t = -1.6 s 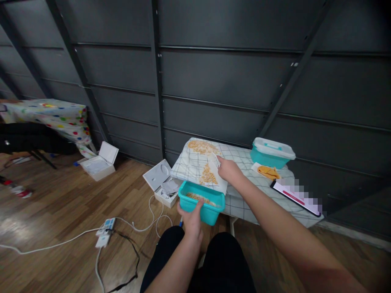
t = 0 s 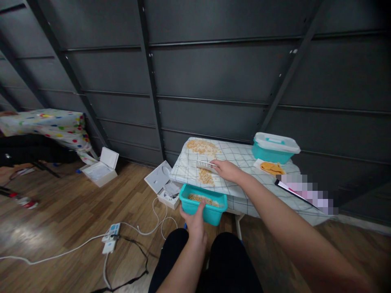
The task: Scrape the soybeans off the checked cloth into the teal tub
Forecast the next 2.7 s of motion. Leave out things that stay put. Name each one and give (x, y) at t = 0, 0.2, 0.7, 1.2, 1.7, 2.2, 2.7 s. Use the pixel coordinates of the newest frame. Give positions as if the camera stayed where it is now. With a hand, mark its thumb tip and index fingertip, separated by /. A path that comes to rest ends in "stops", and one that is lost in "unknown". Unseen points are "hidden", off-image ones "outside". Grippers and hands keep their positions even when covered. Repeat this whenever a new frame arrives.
white slotted plastic scraper: (206, 166) (205, 172) (203, 174) (208, 172) (191, 171) (201, 182) (212, 178)
loose yellow soybeans: (205, 176) (205, 178) (201, 179) (196, 177) (195, 177) (198, 194) (204, 148)
right hand: (213, 167)/(209, 165) (214, 173)/(209, 170) (212, 180)/(210, 179) (216, 177)/(214, 176) (201, 173)/(195, 170) (218, 184)/(207, 182) (225, 180)/(217, 174)

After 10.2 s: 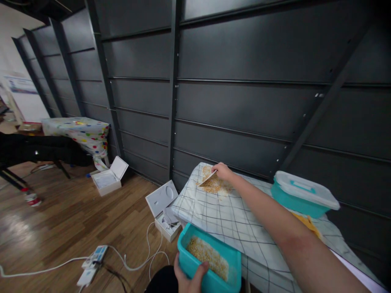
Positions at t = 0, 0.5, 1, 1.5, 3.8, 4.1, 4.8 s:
open teal plastic tub: (209, 258) (204, 261) (203, 258) (202, 258) (213, 274) (214, 276) (219, 278)
white slotted plastic scraper: (208, 177) (215, 171) (211, 176) (212, 184) hidden (215, 207) (218, 224)
loose yellow soybeans: (214, 185) (213, 185) (211, 187) (211, 191) hidden (215, 218) (219, 232)
left hand: (199, 259)/(178, 254) (197, 260)/(174, 256) (198, 258)/(175, 253) (197, 257)/(174, 251) (209, 273)/(183, 265) (210, 276)/(184, 265) (216, 278)/(186, 267)
right hand: (219, 173)/(212, 174) (225, 166)/(221, 165) (221, 176)/(216, 173) (224, 187)/(219, 184) unknown

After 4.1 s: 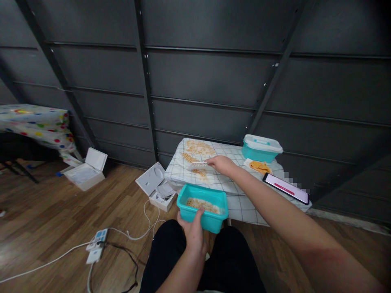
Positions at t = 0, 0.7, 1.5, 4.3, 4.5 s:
open teal plastic tub: (203, 207) (207, 207) (207, 206) (191, 203) (191, 204)
white slotted plastic scraper: (199, 165) (202, 173) (205, 176) hidden (190, 163)
loose yellow soybeans: (200, 173) (203, 178) (197, 183) hidden (193, 167)
left hand: (200, 206)/(181, 208) (205, 206)/(182, 210) (205, 205)/(184, 208) (187, 204)/(170, 208) (189, 203)/(170, 208)
right hand: (210, 164)/(205, 164) (214, 174)/(212, 176) (212, 175)/(211, 177) unknown

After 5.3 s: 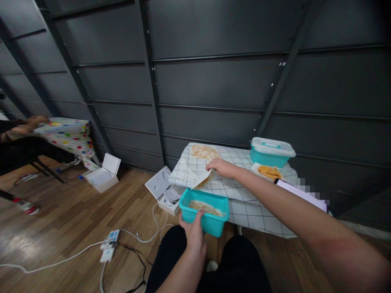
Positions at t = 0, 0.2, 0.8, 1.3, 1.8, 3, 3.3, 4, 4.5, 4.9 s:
open teal plastic tub: (205, 211) (205, 211) (207, 210) (204, 209) (201, 209) (201, 208) (201, 207) stops
white slotted plastic scraper: (201, 178) (203, 180) (212, 154) (208, 156) (206, 159) (208, 179) (204, 164) (198, 172) (201, 177) (202, 181)
left hand: (200, 208)/(183, 211) (201, 207)/(184, 209) (204, 207)/(186, 209) (201, 207)/(182, 208) (197, 208)/(180, 209) (199, 205)/(180, 208) (198, 204)/(181, 206) stops
right hand: (215, 169)/(207, 173) (216, 170)/(208, 174) (223, 154)/(218, 152) (216, 158)/(212, 158) (211, 163)/(208, 161) (208, 170)/(208, 170) (208, 162)/(205, 159) (208, 171)/(202, 169) (216, 173)/(207, 173) (217, 173)/(209, 176)

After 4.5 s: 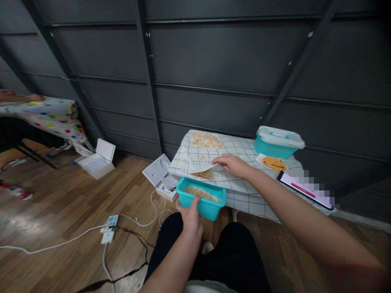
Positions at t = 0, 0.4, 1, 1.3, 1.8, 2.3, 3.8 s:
white slotted plastic scraper: (204, 168) (205, 173) (216, 152) (214, 154) (213, 167) (209, 164) (210, 170)
loose yellow soybeans: (204, 174) (205, 182) (209, 174) (209, 174) (208, 174) (202, 173) (200, 194)
right hand: (221, 164)/(211, 164) (222, 165)/(213, 167) (227, 152)/(221, 148) (222, 156)/(218, 153) (219, 167)/(215, 165) (218, 163)/(213, 159) (225, 175)/(215, 168)

